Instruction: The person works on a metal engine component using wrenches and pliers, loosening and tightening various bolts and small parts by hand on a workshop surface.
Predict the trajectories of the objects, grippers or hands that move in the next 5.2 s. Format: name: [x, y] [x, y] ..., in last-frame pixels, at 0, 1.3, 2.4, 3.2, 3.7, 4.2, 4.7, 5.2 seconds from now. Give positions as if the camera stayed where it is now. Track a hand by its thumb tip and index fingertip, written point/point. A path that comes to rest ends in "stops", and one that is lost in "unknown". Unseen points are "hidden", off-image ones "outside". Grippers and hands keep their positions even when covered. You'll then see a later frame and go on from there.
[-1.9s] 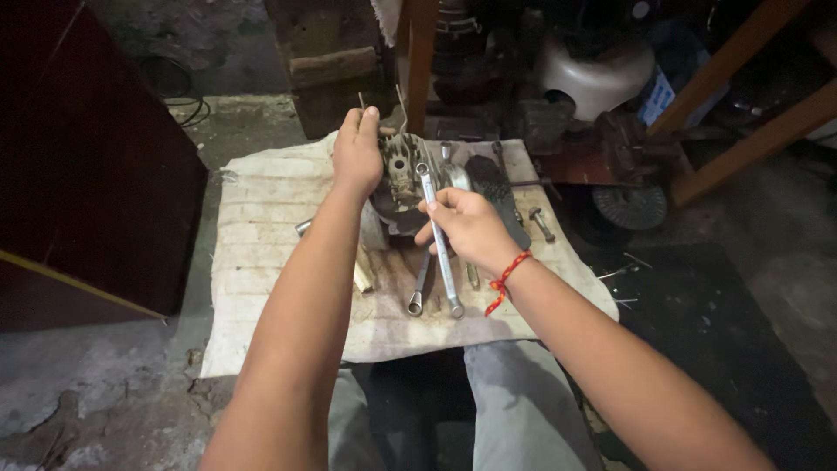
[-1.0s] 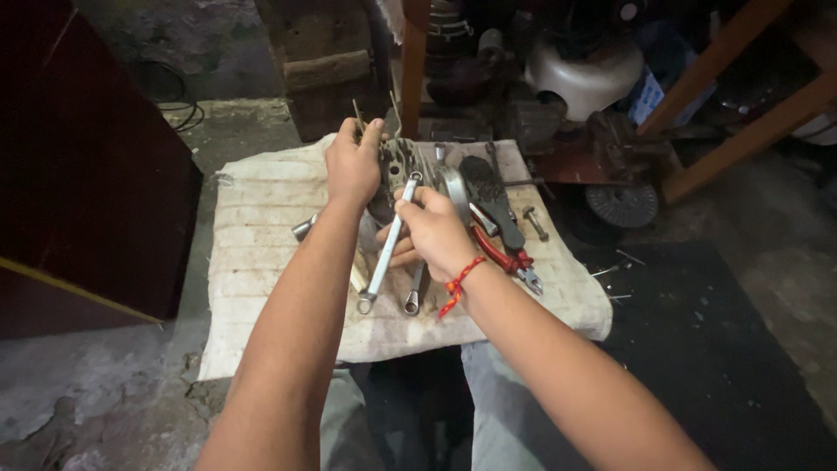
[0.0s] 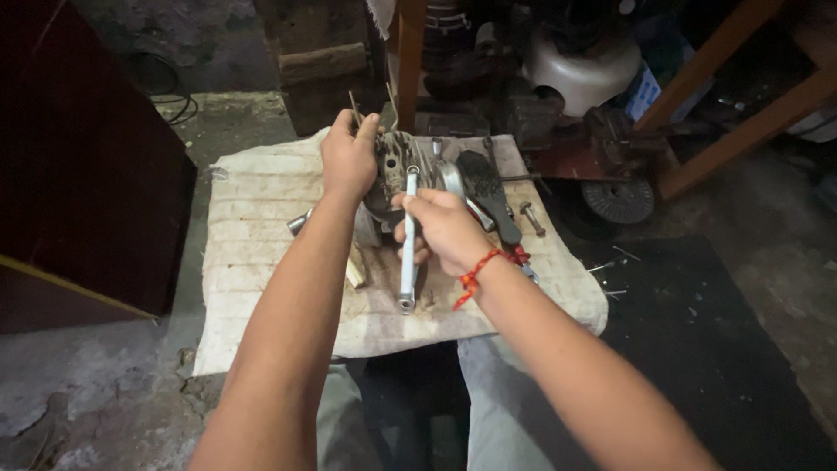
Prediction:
silver double-ended ring wrench: [409, 239] [479, 199] [455, 116] [435, 109] [394, 110] [403, 101] [461, 122] [479, 190]
right hand: [407, 197]/[394, 203] [450, 186]/[447, 181] [440, 142]/[431, 127] [416, 121]/[424, 122] [394, 113]/[389, 102] [404, 112]/[407, 121] [445, 114]/[466, 89] [448, 173]/[463, 174]

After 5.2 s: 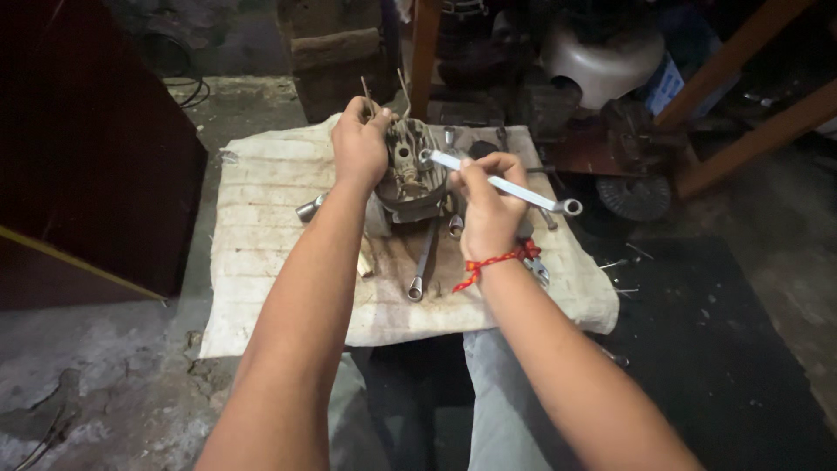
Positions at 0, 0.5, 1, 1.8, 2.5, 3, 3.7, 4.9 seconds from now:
silver double-ended ring wrench: [498, 182] [480, 198] [477, 206] [502, 143] [448, 94] [410, 94] [485, 63] [463, 213]
right hand: [467, 164]/[482, 164] [457, 173]/[468, 175] [459, 177]/[465, 177] [474, 144]/[503, 126] [438, 104]/[437, 99] [409, 108]/[402, 101] [465, 76]/[473, 66] [458, 190]/[467, 200]

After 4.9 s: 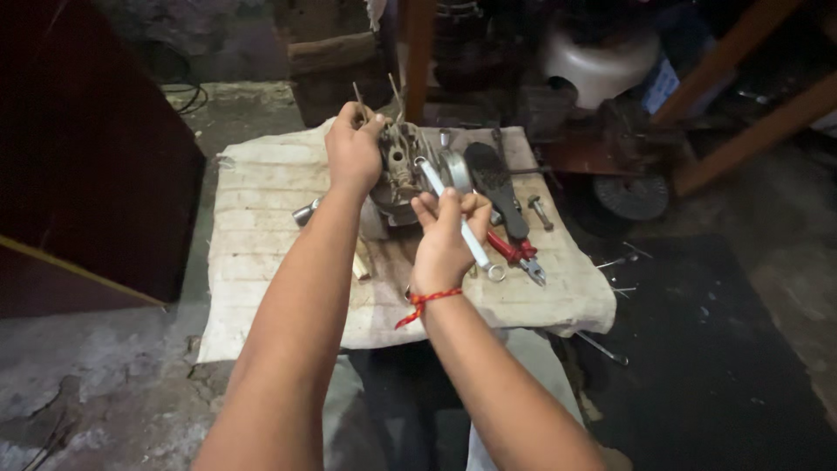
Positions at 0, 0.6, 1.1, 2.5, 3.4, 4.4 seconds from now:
silver double-ended ring wrench: [456, 216] [466, 215] [497, 180] [462, 73] [412, 158] [498, 143]
right hand: [451, 192]/[460, 203] [455, 194]/[468, 202] [485, 166]/[501, 169] [457, 81]/[448, 76] [414, 171]/[417, 162] [511, 115]/[533, 106]

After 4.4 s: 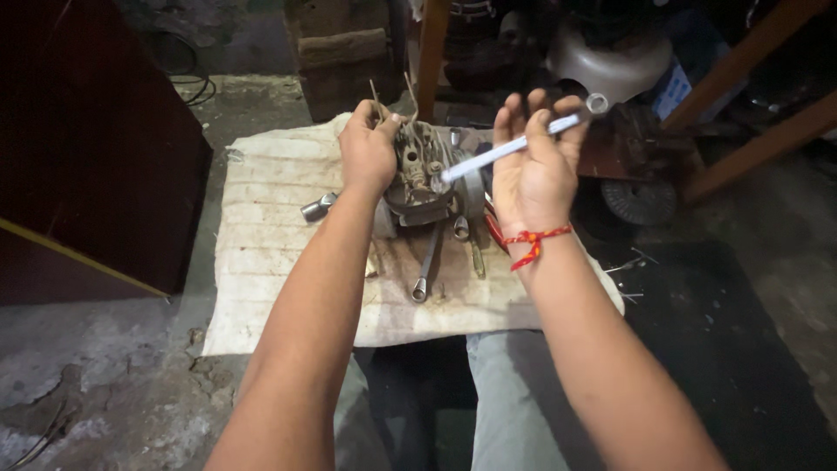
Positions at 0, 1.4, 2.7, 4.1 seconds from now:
silver double-ended ring wrench: [521, 143] [490, 210] [478, 212] [484, 104]
right hand: [536, 114]/[558, 107] [482, 192]/[477, 173] [482, 196]/[483, 175] [471, 103]/[480, 88]

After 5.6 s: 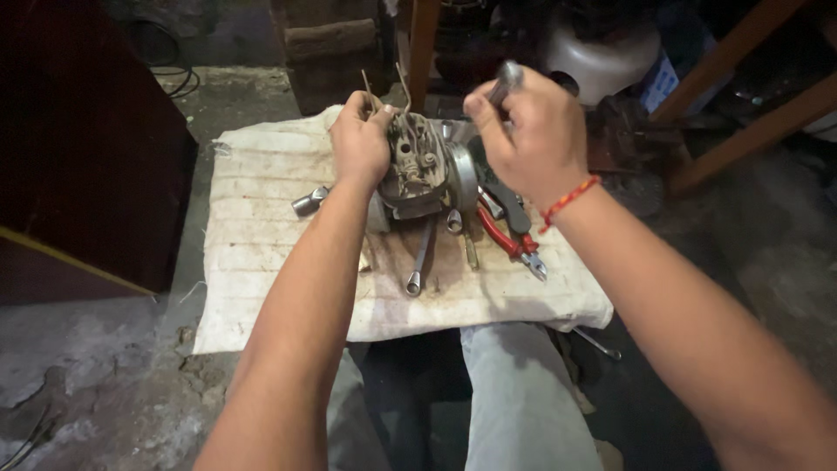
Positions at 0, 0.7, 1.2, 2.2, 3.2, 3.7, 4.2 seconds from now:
silver double-ended ring wrench: [490, 105] [452, 228] [433, 225] [448, 90] [482, 210] [447, 228] [478, 212]
right hand: [474, 98]/[478, 101] [442, 181]/[431, 200] [432, 178]/[417, 191] [453, 129]/[419, 97] [463, 174]/[459, 200] [440, 171]/[423, 191] [449, 172]/[441, 191]

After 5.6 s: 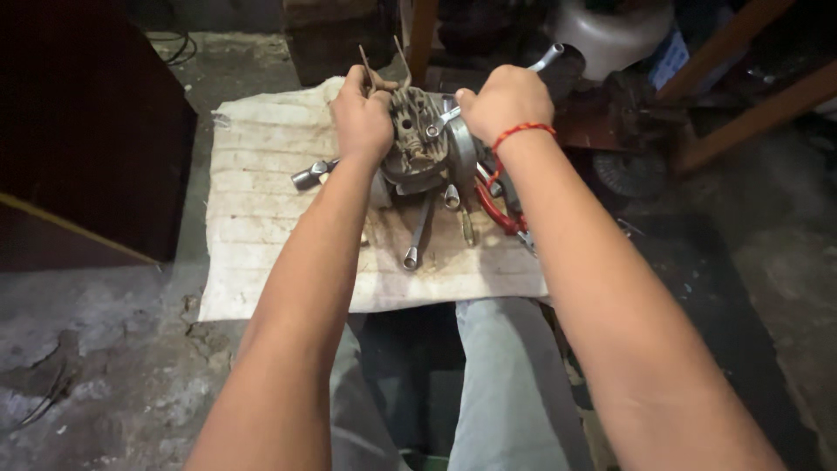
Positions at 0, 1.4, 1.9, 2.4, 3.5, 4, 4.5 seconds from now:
silver double-ended ring wrench: [496, 92] [416, 61] [452, 39] [438, 36] [436, 48] stops
left hand: [380, 95]/[381, 88] [386, 99]/[388, 86] [386, 100]/[385, 90] [389, 84]/[386, 78] [434, 148]/[427, 118] [437, 141]/[430, 112] [412, 97]/[405, 60]
right hand: [458, 94]/[492, 102] [420, 80]/[415, 86] [444, 49]/[436, 59] [428, 60]/[439, 67] [435, 73]/[439, 82] [433, 71]/[439, 78] [432, 74]/[434, 83]

